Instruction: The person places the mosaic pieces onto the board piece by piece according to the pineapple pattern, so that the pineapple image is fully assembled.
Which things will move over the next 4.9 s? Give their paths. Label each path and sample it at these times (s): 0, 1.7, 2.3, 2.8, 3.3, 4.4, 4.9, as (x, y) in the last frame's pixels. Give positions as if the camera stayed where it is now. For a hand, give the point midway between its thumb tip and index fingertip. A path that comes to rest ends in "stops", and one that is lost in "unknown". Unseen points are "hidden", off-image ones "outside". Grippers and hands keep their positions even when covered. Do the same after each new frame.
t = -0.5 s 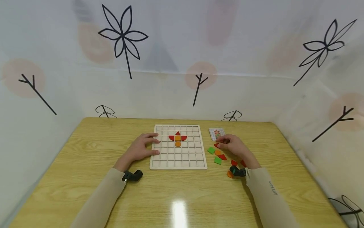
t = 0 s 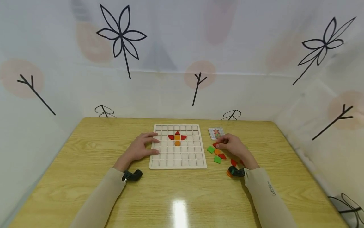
red quarter-circle mosaic piece: (215, 145) (186, 139) (184, 142) stops
right hand: (224, 145) (194, 139) (192, 141) (191, 143) unknown

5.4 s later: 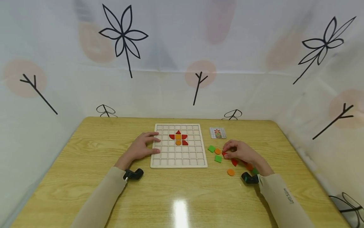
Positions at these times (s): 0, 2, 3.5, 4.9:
red quarter-circle mosaic piece: (224, 153) hidden (171, 143) (172, 143)

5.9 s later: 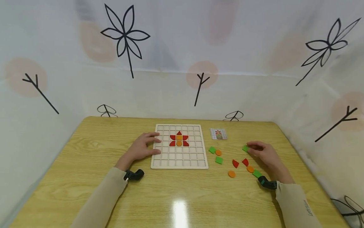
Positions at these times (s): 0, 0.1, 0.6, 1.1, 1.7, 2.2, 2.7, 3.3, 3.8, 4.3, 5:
green square mosaic piece: (246, 149) (246, 149) (246, 149) (247, 150) (238, 147) (210, 146) (189, 147) (181, 149) stops
right hand: (256, 147) (255, 147) (254, 148) (254, 150) (245, 147) (218, 149) (196, 149) (189, 151) (187, 151) unknown

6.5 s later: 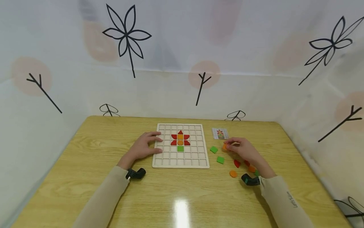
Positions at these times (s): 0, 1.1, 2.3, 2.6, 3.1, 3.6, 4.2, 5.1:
orange round mosaic piece: (225, 147) (189, 149) stops
orange round mosaic piece: (233, 174) (233, 174) (233, 174) (233, 174) (233, 174) (232, 173) (227, 170) (188, 149)
right hand: (233, 146) (197, 148) unknown

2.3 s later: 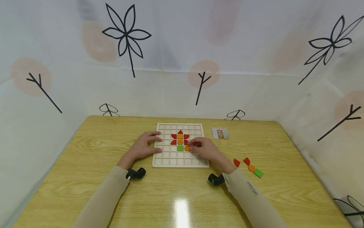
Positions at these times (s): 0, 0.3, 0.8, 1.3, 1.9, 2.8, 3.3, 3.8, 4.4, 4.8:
orange round mosaic piece: (233, 173) (233, 173) (233, 173) (232, 172) (227, 169) (188, 148) (177, 147) (175, 148) stops

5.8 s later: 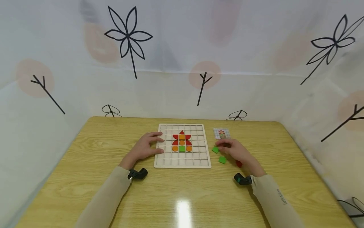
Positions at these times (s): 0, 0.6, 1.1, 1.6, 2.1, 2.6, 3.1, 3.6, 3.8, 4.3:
orange round mosaic piece: (254, 169) (254, 169) (254, 167) (255, 166) (259, 162) (252, 152) (231, 148) (202, 150) (193, 152) (183, 153)

